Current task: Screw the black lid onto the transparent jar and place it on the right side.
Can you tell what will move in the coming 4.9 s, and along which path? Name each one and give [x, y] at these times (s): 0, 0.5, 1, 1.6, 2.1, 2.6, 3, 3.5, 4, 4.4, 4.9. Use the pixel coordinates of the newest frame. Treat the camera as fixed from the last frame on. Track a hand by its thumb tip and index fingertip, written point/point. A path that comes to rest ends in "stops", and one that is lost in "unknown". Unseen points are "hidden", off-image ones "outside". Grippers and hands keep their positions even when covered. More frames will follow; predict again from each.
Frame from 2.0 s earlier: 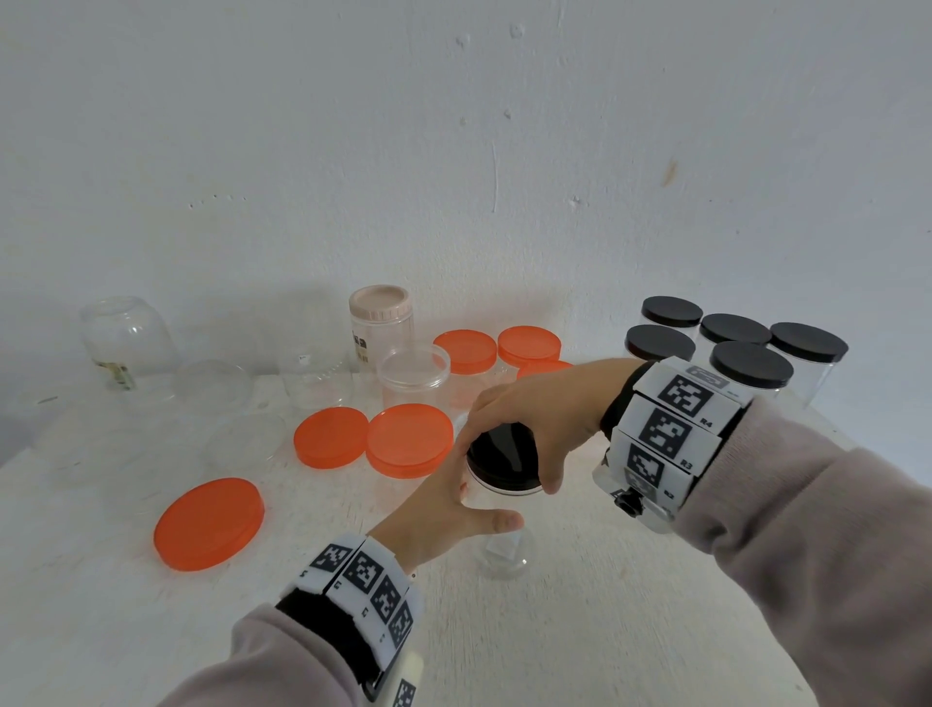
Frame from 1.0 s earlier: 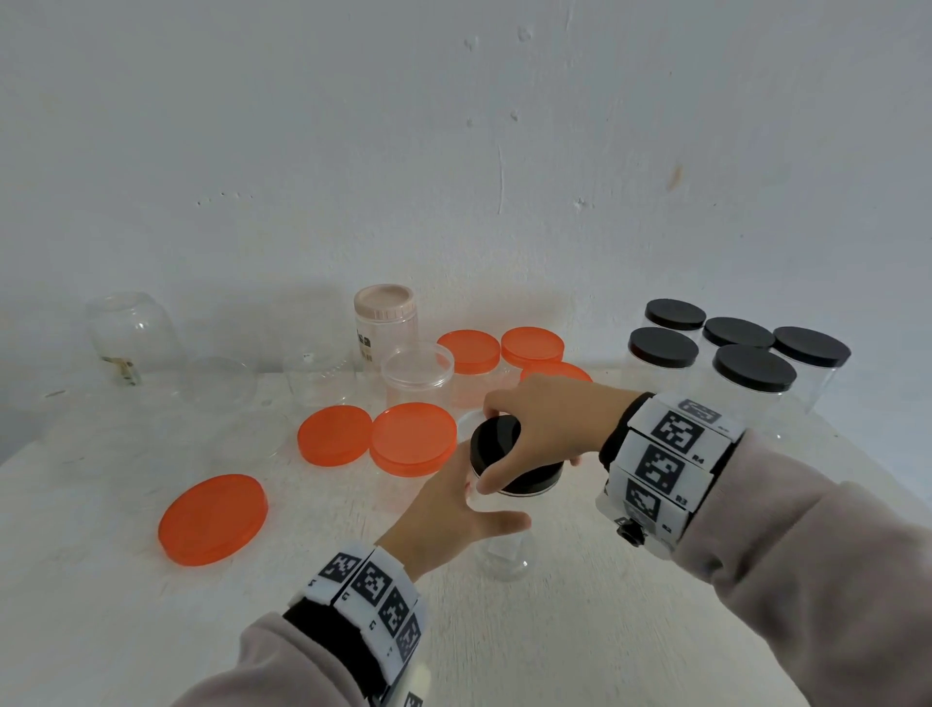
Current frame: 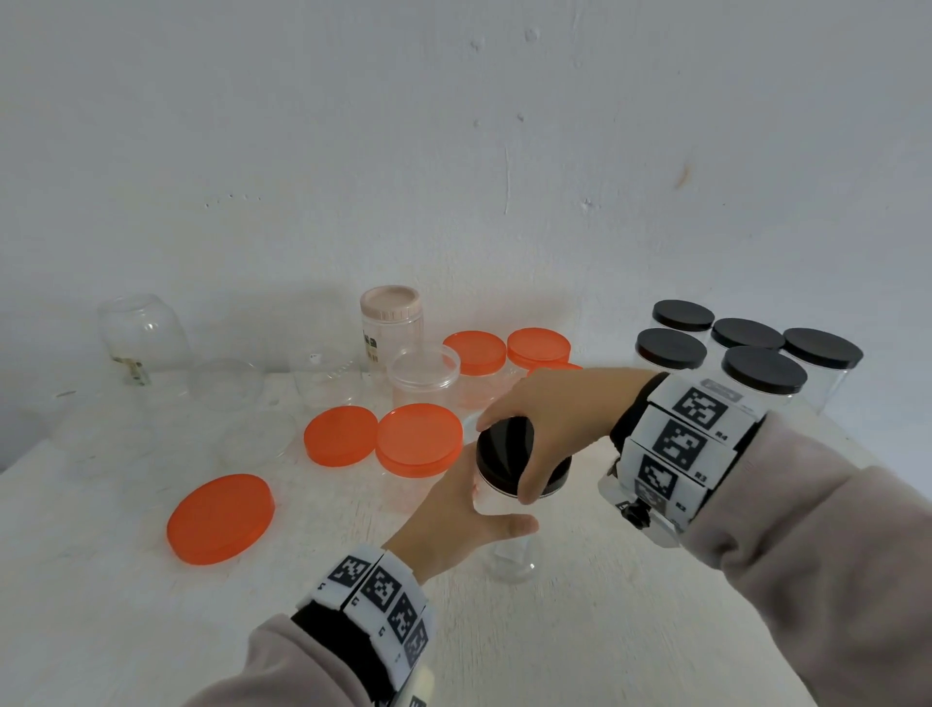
right hand: [511, 500]/[471, 430] [522, 504]/[470, 433] [527, 502]/[467, 434] [483, 488]/[485, 432] [482, 490]/[497, 435] [497, 499]/[487, 434] [520, 508]/[472, 425] [474, 485]/[519, 439] [513, 503]/[476, 430] [493, 498]/[492, 432] [481, 486]/[496, 430]

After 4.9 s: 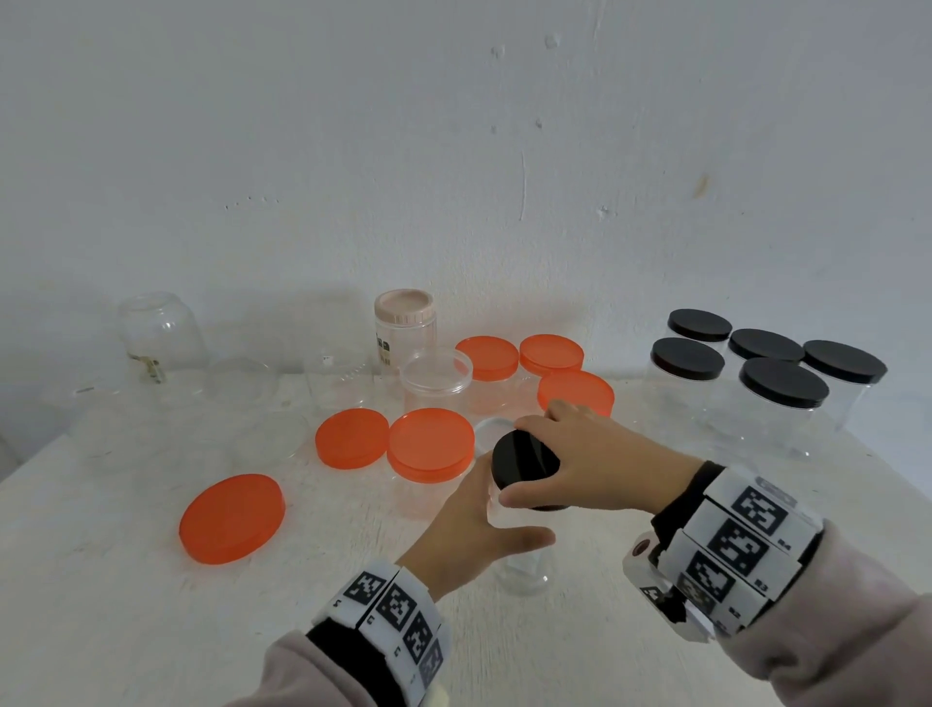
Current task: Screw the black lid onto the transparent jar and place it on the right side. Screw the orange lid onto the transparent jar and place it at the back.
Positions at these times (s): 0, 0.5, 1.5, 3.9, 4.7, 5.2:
black lid: [530, 466] [523, 462] [535, 463] [625, 403] [636, 406] [636, 406]
tall transparent jar: [524, 551] [525, 552] [514, 544] [601, 467] [613, 462] [613, 462]
wide transparent jar: [96, 421] [96, 421] [96, 421] hidden [31, 474] [28, 487]
left hand: [558, 530]/[523, 440] [554, 532]/[525, 442] [294, 512]/[297, 477] unknown
right hand: [493, 495]/[508, 438] [484, 474]/[529, 432] [494, 492]/[530, 428] [589, 426]/[621, 385] [299, 443]/[302, 394] [247, 456]/[267, 420]

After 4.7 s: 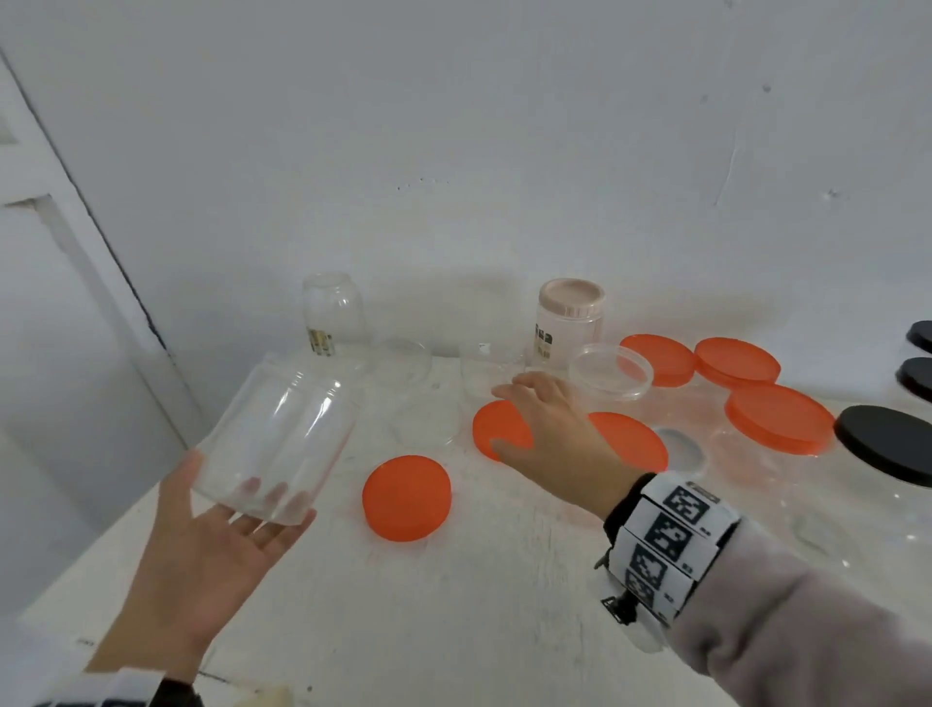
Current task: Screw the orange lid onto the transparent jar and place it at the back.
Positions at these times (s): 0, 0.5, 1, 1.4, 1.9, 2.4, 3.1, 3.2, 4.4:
wide transparent jar: [280, 442] [271, 454] [305, 452] [364, 463] [480, 500] [526, 519] [527, 540] stops
clear lid: [425, 427] [425, 427] [417, 425] [455, 378] [515, 397] [540, 444] [510, 474] stops
left hand: [203, 453]/[257, 473] [200, 476]/[263, 483] [273, 489]/[303, 499] [365, 512]/[361, 495] [491, 569]/[449, 480] [522, 588]/[479, 482] [543, 560]/[501, 458] [542, 561]/[497, 458] [542, 560]/[505, 456]
right hand: [488, 437]/[488, 385] [413, 437]/[426, 403] [412, 452]/[436, 396] [425, 406]/[492, 367] [495, 433]/[518, 391] [538, 499]/[521, 402] [520, 539]/[470, 431] [521, 542]/[467, 432] [515, 543]/[454, 456]

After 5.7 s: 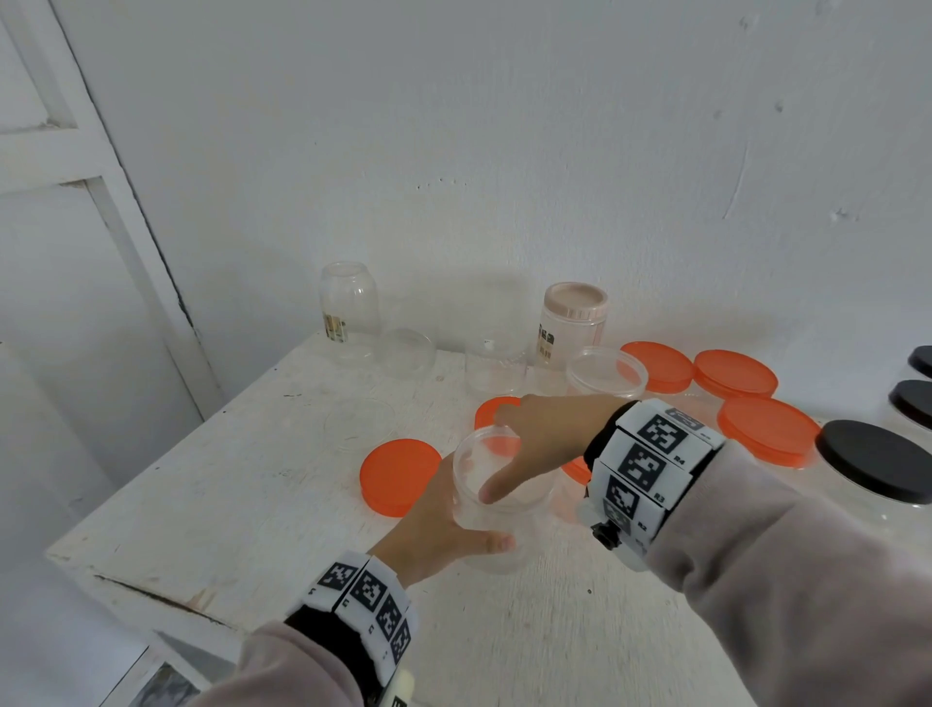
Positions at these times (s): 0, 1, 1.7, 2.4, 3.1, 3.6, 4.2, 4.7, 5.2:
wide transparent jar: [499, 516] [497, 522] [499, 521] [492, 481] [431, 390] stops
clear lid: [501, 464] [497, 464] [504, 467] [487, 435] [428, 351] stops
short transparent jar: hidden hidden outside outside outside outside outside outside [907, 647]
left hand: [526, 541]/[508, 438] [524, 538]/[488, 438] [515, 549]/[479, 445] [498, 505]/[460, 416] [454, 393]/[393, 359] [450, 392]/[386, 344] [531, 441]/[502, 400] [524, 443]/[484, 404] [515, 412]/[465, 389]
right hand: [480, 502]/[490, 432] [459, 500]/[472, 419] [520, 518]/[524, 443] outside [920, 552]/outside [921, 555]/outside [918, 567]/outside [925, 635]/outside [877, 641]/[893, 553]

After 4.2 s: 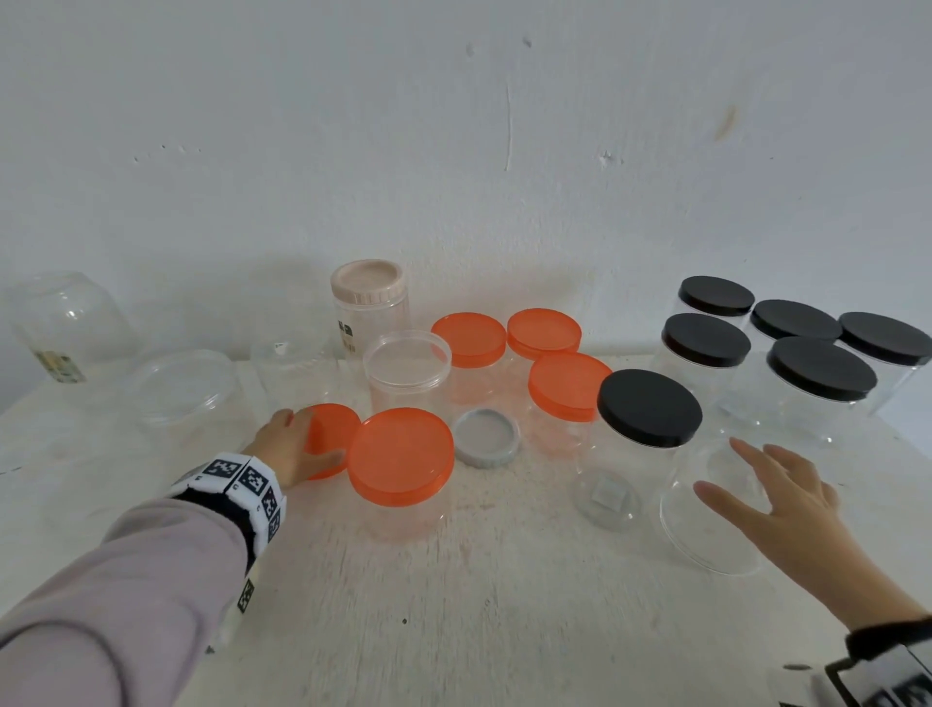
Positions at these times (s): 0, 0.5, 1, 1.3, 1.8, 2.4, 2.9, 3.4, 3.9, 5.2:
orange lid: [326, 439] [307, 440] [267, 440] [241, 450] [216, 474] [259, 532] [340, 567] [337, 572] [328, 579] [336, 581]
short transparent jar: [724, 507] [725, 533] [681, 593] [534, 590] [361, 572] [340, 581] [360, 611] [348, 636] stops
left hand: [345, 453]/[312, 410] [331, 460]/[285, 421] [296, 435]/[247, 413] [257, 447]/[230, 418] [221, 473]/[214, 419] [272, 601]/[253, 456] [372, 641]/[316, 480] [359, 661]/[288, 476] [335, 668]/[316, 509] [339, 670]/[325, 522]
right hand: [694, 495]/[730, 446] [702, 561]/[751, 460] [650, 608]/[668, 495] [546, 613]/[560, 525] [363, 630]/[402, 529] [364, 666]/[376, 504] [367, 647]/[380, 515] [370, 648]/[382, 501] [285, 658]/[315, 501] [269, 648]/[300, 517]

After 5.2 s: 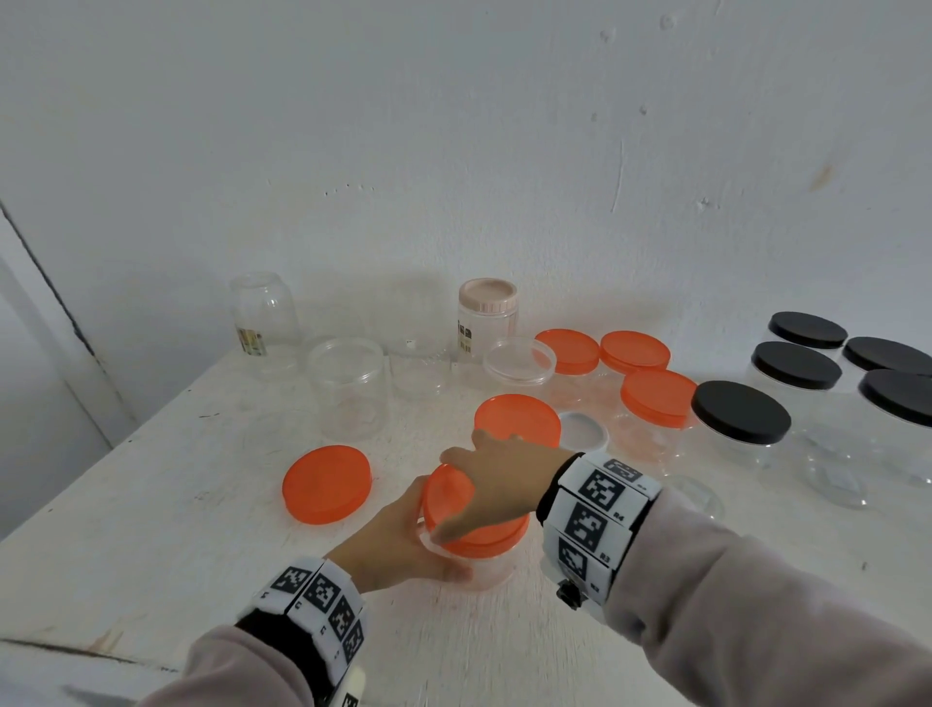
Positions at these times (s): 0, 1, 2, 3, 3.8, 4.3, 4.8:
right hand: [431, 544]/[441, 466] [448, 555]/[424, 470] [450, 553]/[420, 471] [468, 561]/[423, 468] [435, 551]/[435, 461] [453, 559]/[426, 462] [435, 546]/[442, 455]

